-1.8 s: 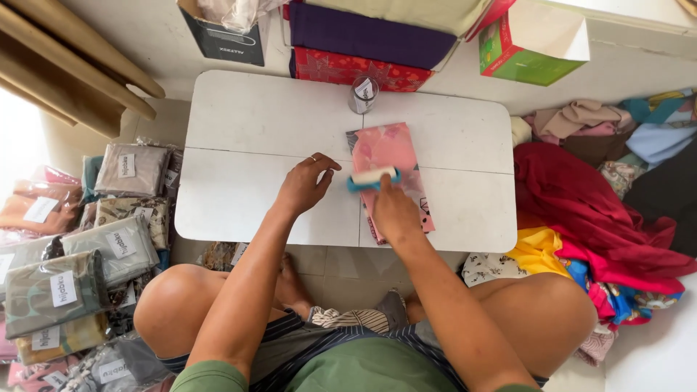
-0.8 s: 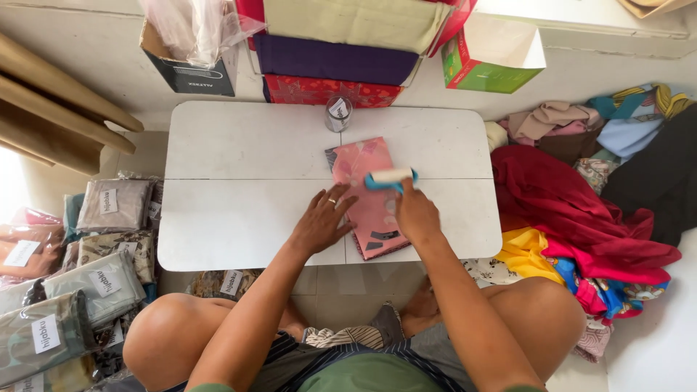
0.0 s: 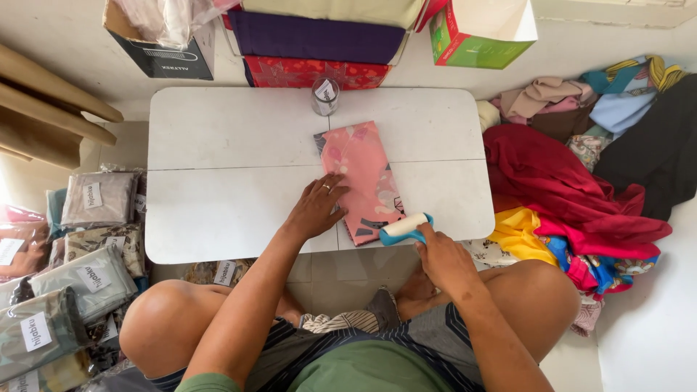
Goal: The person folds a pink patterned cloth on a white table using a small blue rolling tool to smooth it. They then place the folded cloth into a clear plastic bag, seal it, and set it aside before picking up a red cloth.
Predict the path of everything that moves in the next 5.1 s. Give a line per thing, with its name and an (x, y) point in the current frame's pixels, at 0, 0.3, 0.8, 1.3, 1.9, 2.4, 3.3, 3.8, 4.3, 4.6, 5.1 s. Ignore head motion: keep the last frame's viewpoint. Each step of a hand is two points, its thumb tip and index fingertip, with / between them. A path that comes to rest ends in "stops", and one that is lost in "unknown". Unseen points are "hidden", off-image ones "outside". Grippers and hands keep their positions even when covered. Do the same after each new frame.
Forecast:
blue lint roller: (406, 229) (369, 222) (342, 142) (377, 233) (376, 133) (398, 219) (336, 140) (371, 227) (478, 99) (504, 22) (505, 45)
left hand: (344, 210)/(347, 191) (336, 192)/(339, 178) (317, 174)/(319, 152) (338, 201)/(338, 172) (351, 216)/(350, 189) (337, 207)/(345, 186) (312, 186)/(322, 154) (328, 190)/(341, 179) (363, 234)/(373, 215) (366, 217)/(373, 211) (333, 164)/(318, 136)
right hand: (421, 243)/(421, 234) (379, 244)/(380, 227) (346, 158)/(350, 145) (388, 255)/(391, 240) (383, 150)/(389, 137) (411, 234)/(412, 225) (344, 157)/(348, 141) (380, 253)/(383, 238) (474, 151)/(503, 116) (519, 42)/(535, 19) (403, 125)/(404, 109)

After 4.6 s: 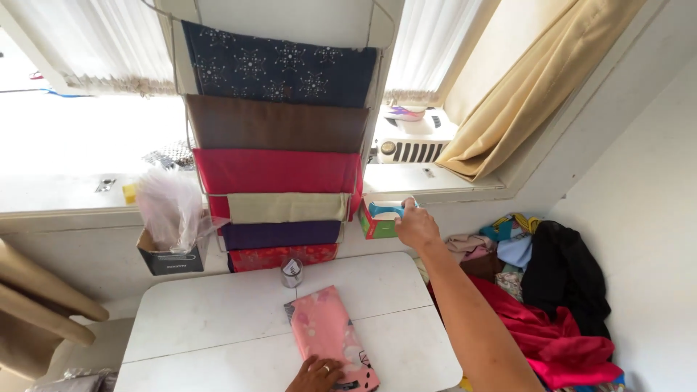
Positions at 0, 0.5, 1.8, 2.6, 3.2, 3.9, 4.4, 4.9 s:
pink patterned cloth: (331, 338) (331, 338) (306, 310) (270, 356) (282, 344) (304, 338) (318, 343) (327, 342)
left hand: (336, 382)/(341, 374) (296, 332)/(280, 309) (278, 345)/(286, 334) (235, 372)/(225, 375) (256, 345)/(252, 336) (241, 355)/(233, 341) (294, 378)/(275, 349) outside/(295, 366)
right hand: (400, 219)/(406, 206) (343, 285)/(340, 273) (328, 339)/(320, 327) (309, 362)/(322, 374) (296, 356)/(284, 337) (348, 307)/(366, 286) (393, 229)/(417, 210) (393, 239)/(399, 216)

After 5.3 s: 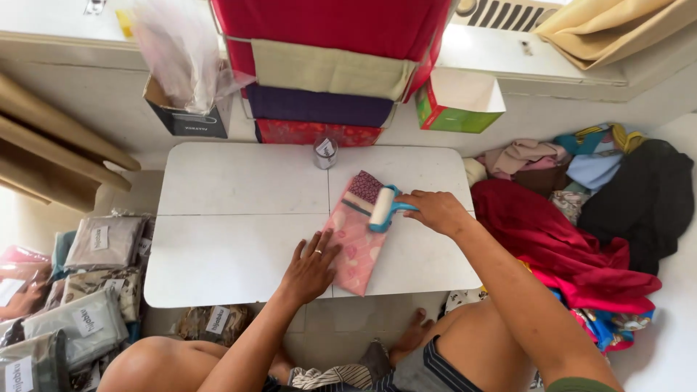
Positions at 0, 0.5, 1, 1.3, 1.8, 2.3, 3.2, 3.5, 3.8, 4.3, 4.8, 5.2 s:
blue lint roller: (387, 207) (384, 200) (386, 200) (392, 202) (366, 206) (346, 201) (390, 219) (347, 219) (353, 216) (356, 221) (369, 243) (343, 236)
left hand: (330, 270)/(336, 248) (342, 273)/(338, 244) (340, 273)/(338, 244) (339, 272)/(337, 244) (339, 272)/(337, 242) (327, 279)/(328, 261) (339, 274)/(352, 262) (346, 325)/(360, 284) (337, 330)/(354, 283) (338, 281)/(316, 244) (334, 286)/(313, 242) (301, 258)/(302, 222)
right hand: (406, 212)/(399, 202) (404, 199)/(390, 191) (406, 198)/(392, 193) (411, 202)/(400, 194) (390, 211)/(377, 198) (366, 209)/(352, 196) (408, 220)/(397, 212) (369, 224)/(355, 212) (372, 219)/(359, 210) (376, 222)/(362, 213) (391, 247)/(377, 236) (364, 245)/(350, 232)

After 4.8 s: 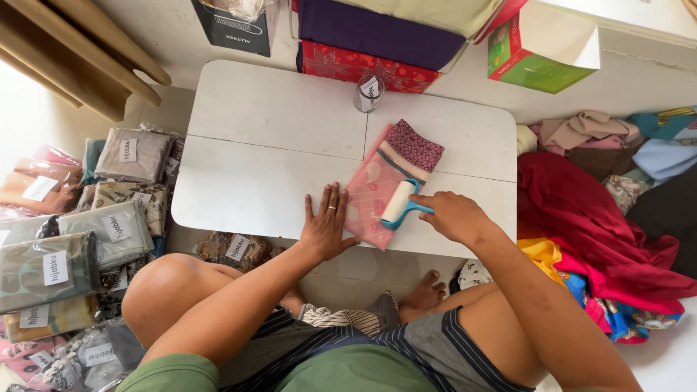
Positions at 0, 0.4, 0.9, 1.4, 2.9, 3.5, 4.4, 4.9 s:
blue lint roller: (402, 204) (377, 192) (408, 173) (399, 217) (399, 238) (610, 47) (571, 67) (571, 67)
left hand: (357, 240)/(343, 192) (327, 205)/(334, 170) (329, 205)/(356, 182) (331, 212)/(356, 191) (341, 206)/(357, 195) (346, 218)/(359, 218) (375, 247)/(376, 213) (368, 216)/(358, 216)
right hand: (425, 212)/(412, 198) (398, 204)/(385, 188) (416, 206)/(424, 181) (398, 244)/(414, 227) (429, 257)/(413, 236) (613, 96)/(656, 54) (403, 239)/(398, 227) (397, 227)/(401, 208)

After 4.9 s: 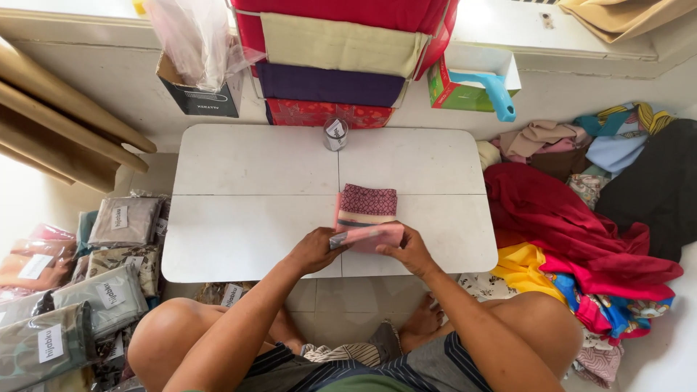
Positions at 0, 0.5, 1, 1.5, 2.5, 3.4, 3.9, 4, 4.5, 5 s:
pink patterned cloth: (367, 221) (374, 224) (371, 226) (364, 224) (365, 211) (345, 215) stops
blue lint roller: (491, 88) (491, 88) (491, 88) (491, 88) (491, 88) (375, 209) (357, 187) (356, 186) (368, 206) (379, 222)
left hand: (348, 247)/(339, 248) (355, 248)/(342, 219) (352, 228)/(340, 232) (341, 223)/(331, 216) (362, 233)/(340, 198) (350, 244)/(337, 207) stops
right hand: (376, 253)/(378, 234) (390, 234)/(389, 243) (389, 226)/(387, 234) (385, 224)/(403, 200) (461, 137)/(489, 118) (393, 234)/(385, 213) (373, 214)/(366, 194) (375, 210)/(368, 191) (383, 228)/(378, 211) (398, 237)/(390, 221)

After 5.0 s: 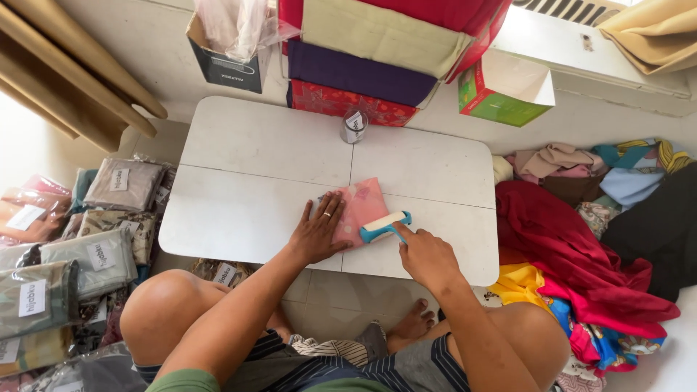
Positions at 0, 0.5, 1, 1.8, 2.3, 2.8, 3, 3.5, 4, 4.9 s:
blue lint roller: (387, 226) (377, 210) (385, 224) (354, 229) (352, 223) (352, 231) (366, 260) (383, 203) (391, 239) (377, 215)
left hand: (352, 243)/(341, 203) (349, 247)/(341, 203) (337, 228)/(337, 193) (309, 215)/(322, 188) (306, 214)/(319, 186) (322, 218)/(343, 214) (321, 222)/(340, 218) (346, 258)/(345, 206) (345, 239)/(339, 202) (341, 227)/(335, 196)
right hand: (405, 244)/(398, 226) (392, 231)/(388, 212) (401, 245)/(397, 228) (368, 247)/(365, 229) (363, 251)/(362, 230) (364, 258)/(361, 238) (379, 289)/(378, 262) (396, 226)/(394, 208) (406, 261)/(403, 243) (388, 240)/(387, 221)

